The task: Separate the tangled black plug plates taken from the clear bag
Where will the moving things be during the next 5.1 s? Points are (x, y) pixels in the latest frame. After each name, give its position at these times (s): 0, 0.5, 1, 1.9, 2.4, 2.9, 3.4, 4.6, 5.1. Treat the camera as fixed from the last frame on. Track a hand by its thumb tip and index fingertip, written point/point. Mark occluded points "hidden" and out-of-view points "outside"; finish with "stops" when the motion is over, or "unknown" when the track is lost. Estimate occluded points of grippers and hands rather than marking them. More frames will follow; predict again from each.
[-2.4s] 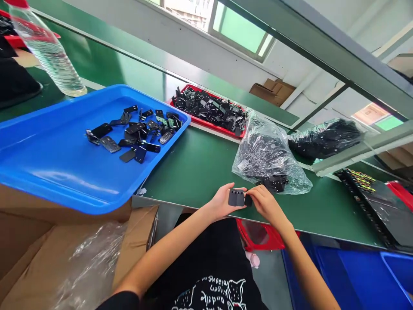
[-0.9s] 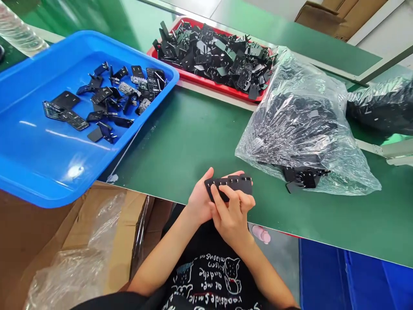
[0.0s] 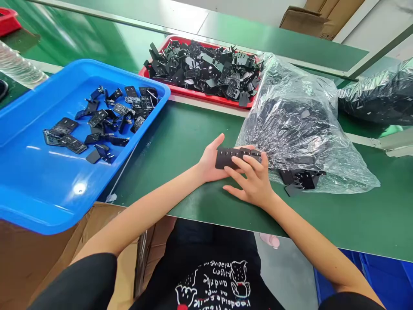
row of black plug plates: (237, 158) (232, 155) (232, 155) (233, 155) (232, 158) (226, 154) (224, 152) (231, 163) (232, 164)
black plug plate: hidden hidden hidden hidden hidden (279, 146) (270, 161) (283, 158) (282, 159)
left hand: (226, 137)/(253, 145) (220, 131)/(251, 142) (220, 131)/(250, 141) (220, 131)/(249, 143) (223, 133)/(246, 144) (220, 128)/(252, 142) (217, 126)/(250, 138) (229, 143)/(260, 150) (230, 143)/(262, 151)
right hand: (222, 186)/(226, 169) (243, 170)/(259, 138) (241, 168)/(251, 143) (242, 166)/(250, 142) (240, 169)/(245, 148) (285, 147)/(278, 129) (256, 155)/(257, 162) (273, 149)/(270, 152) (272, 149)/(267, 153)

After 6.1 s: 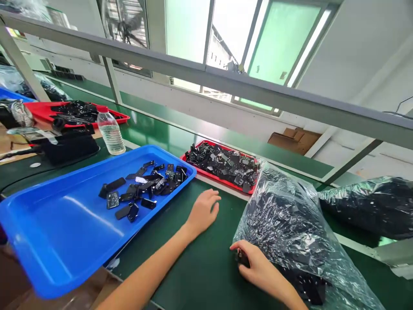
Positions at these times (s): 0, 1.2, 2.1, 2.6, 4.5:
clear plastic bag of plug plates: (294, 232) (289, 218) (288, 218) (287, 218) (279, 219)
left hand: (215, 204)/(221, 201) (241, 246)/(239, 248) (240, 239)/(244, 243) (239, 238)/(243, 242) (238, 233)/(240, 239)
right hand: (247, 262)/(232, 248) (276, 261)/(285, 242) (268, 222)/(281, 205) (265, 223)/(273, 202) (288, 222)/(285, 211)

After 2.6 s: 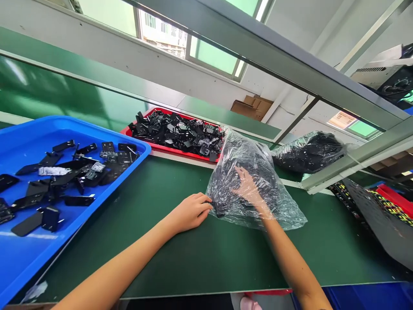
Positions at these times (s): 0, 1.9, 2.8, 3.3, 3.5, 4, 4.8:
tangled heap of black plug plates: hidden (243, 217) (243, 210) (238, 205) (238, 207) (235, 209) (238, 221)
left hand: (208, 211)/(212, 213) (207, 207)/(209, 211) (236, 212)/(231, 191) (233, 200)/(232, 186) (230, 197)/(232, 187) (227, 191)/(233, 187) (229, 217)/(234, 204)
right hand: (230, 189)/(236, 170) (249, 184)/(246, 175) (249, 213)/(262, 191) (235, 203)/(238, 182) (232, 201)/(235, 183) (226, 192)/(225, 182) (242, 211)/(239, 196)

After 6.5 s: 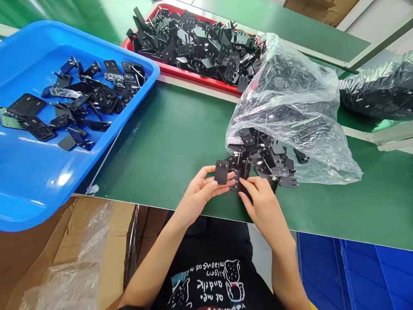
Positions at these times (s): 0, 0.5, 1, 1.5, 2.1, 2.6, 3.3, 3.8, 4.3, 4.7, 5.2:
black plug plate: (221, 171) (216, 182) (221, 181) (220, 180) (219, 181) (211, 178) (214, 176) (212, 176) (132, 158) (26, 134) (26, 134)
black plug plate: (244, 189) (249, 191) (241, 180) (235, 181) (234, 183) (228, 161) hidden hidden hidden hidden hidden
black plug plate: hidden hidden hidden hidden hidden hidden (260, 201) (259, 200) (255, 206) (240, 202) (247, 190)
left hand: (220, 179)/(223, 170) (221, 183)/(217, 189) (219, 183)/(227, 180) (220, 186)/(227, 170) (230, 189)/(226, 168) (209, 178)/(213, 166) (200, 168)/(218, 162) (202, 168)/(218, 161) unknown
right hand: (244, 193)/(238, 180) (248, 191)/(243, 191) (245, 181)/(236, 185) (238, 187)/(233, 180) (239, 186)/(232, 181) (229, 159)/(227, 163) (270, 197)/(271, 187) (257, 205)/(262, 189) (248, 208)/(254, 191) (245, 198)/(239, 193) (248, 195)/(247, 183)

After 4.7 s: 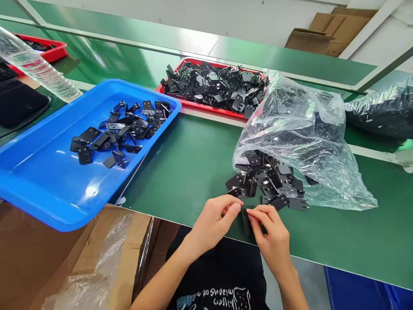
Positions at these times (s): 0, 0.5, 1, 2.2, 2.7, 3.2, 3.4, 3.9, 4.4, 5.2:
black plug plate: (247, 220) (254, 209) (228, 195) (229, 199) (231, 200) (228, 198) (229, 199) (228, 198) (227, 199) (263, 194)
black plug plate: hidden hidden hidden (238, 204) (242, 202) (237, 203) (238, 203) (241, 203) (239, 203) (265, 203)
left hand: (239, 204)/(244, 209) (238, 208)/(242, 210) (237, 197)/(246, 202) (229, 190)/(241, 183) (233, 201)/(243, 187) (234, 196)/(241, 187) (235, 201)/(242, 188) (224, 191)/(239, 184) (223, 187)/(240, 183) (220, 189)/(246, 190)
right hand: (253, 217)/(247, 212) (256, 214)/(255, 201) (240, 219)/(238, 204) (245, 203)/(242, 195) (245, 200)/(245, 192) (234, 216)/(239, 191) (237, 213)/(241, 189) (240, 215)/(244, 189) (236, 215)/(242, 190) (271, 193)/(260, 173)

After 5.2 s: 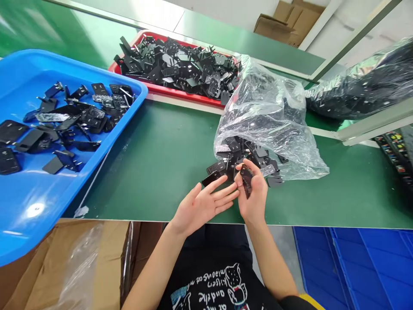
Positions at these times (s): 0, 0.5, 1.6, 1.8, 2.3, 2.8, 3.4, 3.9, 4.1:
black plug plate: (246, 178) (226, 164) hidden hidden hidden hidden hidden hidden hidden
black plug plate: (248, 186) (239, 176) hidden hidden hidden hidden hidden hidden hidden
black plug plate: hidden hidden (213, 179) (200, 177) (221, 195) (222, 194) (226, 202) (226, 195) (226, 195)
black plug plate: hidden hidden (241, 178) (248, 175) (230, 187) (227, 189) (242, 182) (241, 197) (238, 195)
left hand: (203, 180)/(229, 177) (196, 180)/(211, 176) (210, 181)/(213, 182) (202, 182)/(207, 179) (215, 193)/(225, 189) (223, 184)/(230, 188) (226, 191)/(240, 192) (219, 183)/(235, 183) (218, 183)/(234, 183)
right hand: (253, 176)/(241, 159) (235, 152)/(217, 153) (238, 180)/(232, 166) (251, 174)/(245, 168) (230, 192)/(224, 192) (228, 195)/(222, 192) (246, 189)/(241, 181) (245, 199)/(245, 193) (240, 197)/(240, 181)

